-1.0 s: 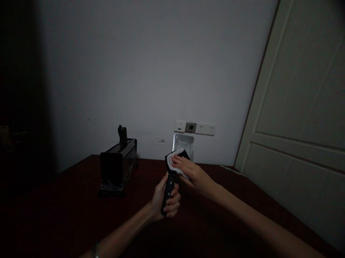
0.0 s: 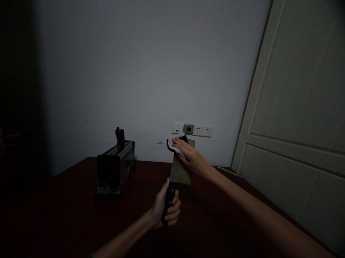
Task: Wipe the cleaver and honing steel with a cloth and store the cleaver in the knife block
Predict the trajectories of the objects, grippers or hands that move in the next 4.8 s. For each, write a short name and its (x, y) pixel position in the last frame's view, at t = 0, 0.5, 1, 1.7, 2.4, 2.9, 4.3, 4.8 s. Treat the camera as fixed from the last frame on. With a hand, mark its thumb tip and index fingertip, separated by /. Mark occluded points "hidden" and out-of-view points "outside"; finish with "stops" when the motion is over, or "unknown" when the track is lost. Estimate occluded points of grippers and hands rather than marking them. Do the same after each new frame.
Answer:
steel cleaver with black handle: (178, 173) (176, 168) (170, 162) (174, 162) (177, 164) (177, 163) (173, 167) (175, 162)
black and white cloth: (178, 144) (190, 141) (181, 167) (181, 163) (175, 164) (174, 164) (197, 156) (198, 157)
left hand: (168, 179)/(173, 202) (166, 176)/(171, 199) (161, 171)/(166, 191) (164, 172)/(168, 194) (168, 176)/(172, 195) (167, 175)/(171, 193) (172, 176)/(175, 184) (180, 184)/(175, 186)
right hand: (177, 156)/(170, 147) (190, 149)/(185, 138) (184, 181)/(176, 169) (181, 177)/(174, 164) (176, 176)/(170, 175) (178, 175)/(170, 173) (202, 153)/(201, 150) (203, 152)/(202, 150)

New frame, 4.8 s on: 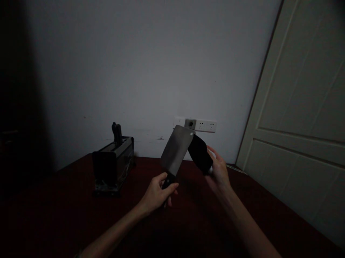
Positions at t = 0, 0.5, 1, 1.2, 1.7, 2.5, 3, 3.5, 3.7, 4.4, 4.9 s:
steel cleaver with black handle: (174, 159) (175, 159) (173, 159) (173, 159) (174, 160) (174, 159) (175, 159) (167, 158) (165, 157) (166, 164) (168, 168)
black and white cloth: (200, 153) (194, 152) (179, 163) (177, 161) (173, 164) (180, 163) (176, 159) (205, 170) (197, 191) (194, 203) (197, 203)
left hand: (179, 184)/(174, 185) (182, 187)/(175, 191) (178, 186)/(175, 186) (177, 186)/(175, 186) (178, 186)/(176, 186) (178, 185)/(176, 186) (178, 186)/(176, 187) (173, 177)/(170, 184) (173, 176)/(170, 182) (168, 167)/(172, 178) (173, 166)/(175, 178)
right hand: (206, 149)/(204, 146) (195, 157)/(190, 153) (178, 178)/(172, 178) (176, 177)/(170, 177) (171, 177)/(166, 177) (177, 180)/(171, 179) (176, 172)/(168, 168) (203, 177)/(198, 174) (197, 199)/(190, 195) (189, 193)/(190, 181) (162, 196)/(172, 191)

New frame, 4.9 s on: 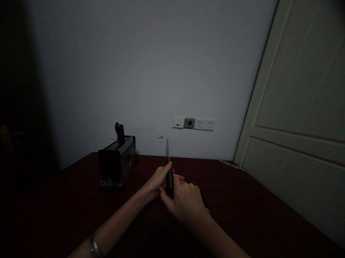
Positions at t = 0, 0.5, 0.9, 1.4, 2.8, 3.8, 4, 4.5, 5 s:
steel cleaver with black handle: (169, 163) (170, 165) (172, 156) (170, 149) (100, 113) (107, 119) (108, 120) (109, 124) (110, 130)
left hand: (173, 162)/(175, 173) (174, 161)/(177, 172) (172, 150)/(173, 167) (169, 153)/(174, 151) (103, 89)/(102, 89) (112, 101)/(111, 100) (113, 102)/(111, 101) (114, 107)/(113, 106) (116, 116)/(116, 115)
right hand: (163, 188)/(172, 184) (172, 180)/(176, 183) (177, 156)/(180, 164) (172, 141)/(178, 152) (152, 194)/(153, 187) stops

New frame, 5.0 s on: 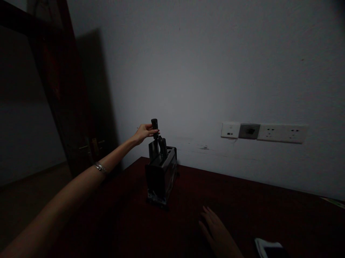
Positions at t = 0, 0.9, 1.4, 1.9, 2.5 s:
left hand: (159, 131)/(158, 129) (158, 143)/(158, 138) (159, 148)/(159, 143) (159, 151)/(158, 147) (159, 153)/(158, 147)

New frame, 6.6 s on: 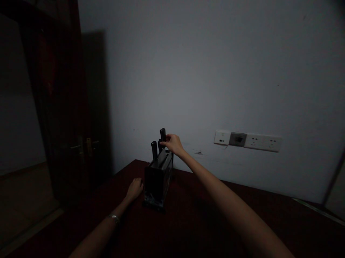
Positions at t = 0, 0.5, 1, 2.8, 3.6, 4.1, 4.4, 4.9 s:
steel cleaver with black handle: (163, 145) (162, 146) (161, 143) (239, 185) (229, 203) (230, 202) (220, 186) (219, 194)
black and white cloth: hidden (263, 254) (263, 254) (263, 254) (263, 254) (263, 254) (263, 254) outside
right hand: (160, 143)/(162, 140) (160, 137)/(162, 134) (159, 131)/(162, 129) (241, 182)/(242, 173) (231, 233)/(219, 227) (230, 230)/(216, 215) (272, 241)/(249, 216) (268, 249)/outside

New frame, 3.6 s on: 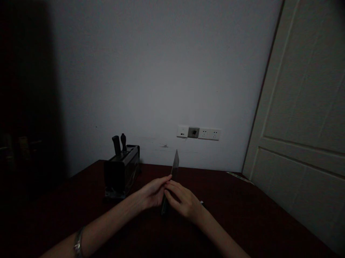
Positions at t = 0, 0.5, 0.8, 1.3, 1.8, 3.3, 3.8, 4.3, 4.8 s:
steel cleaver with black handle: (172, 177) (173, 176) (169, 166) (170, 174) (163, 184) (170, 203) (169, 200) stops
black and white cloth: (202, 204) (202, 204) (202, 204) (202, 218) (201, 213) (179, 171) (180, 168) (177, 166) (170, 172)
left hand: (172, 176)/(176, 186) (174, 184)/(175, 186) (168, 170)/(172, 179) (164, 177)/(168, 186) (156, 189)/(158, 196) (161, 206)/(164, 220) (160, 203)/(163, 218) stops
right hand: (170, 197)/(162, 195) (169, 195)/(161, 187) (194, 194)/(183, 181) (203, 207)/(208, 214) (200, 206)/(199, 206) (177, 183)/(169, 173) (175, 178)/(168, 170) (171, 176)/(166, 168) (167, 182)/(161, 172)

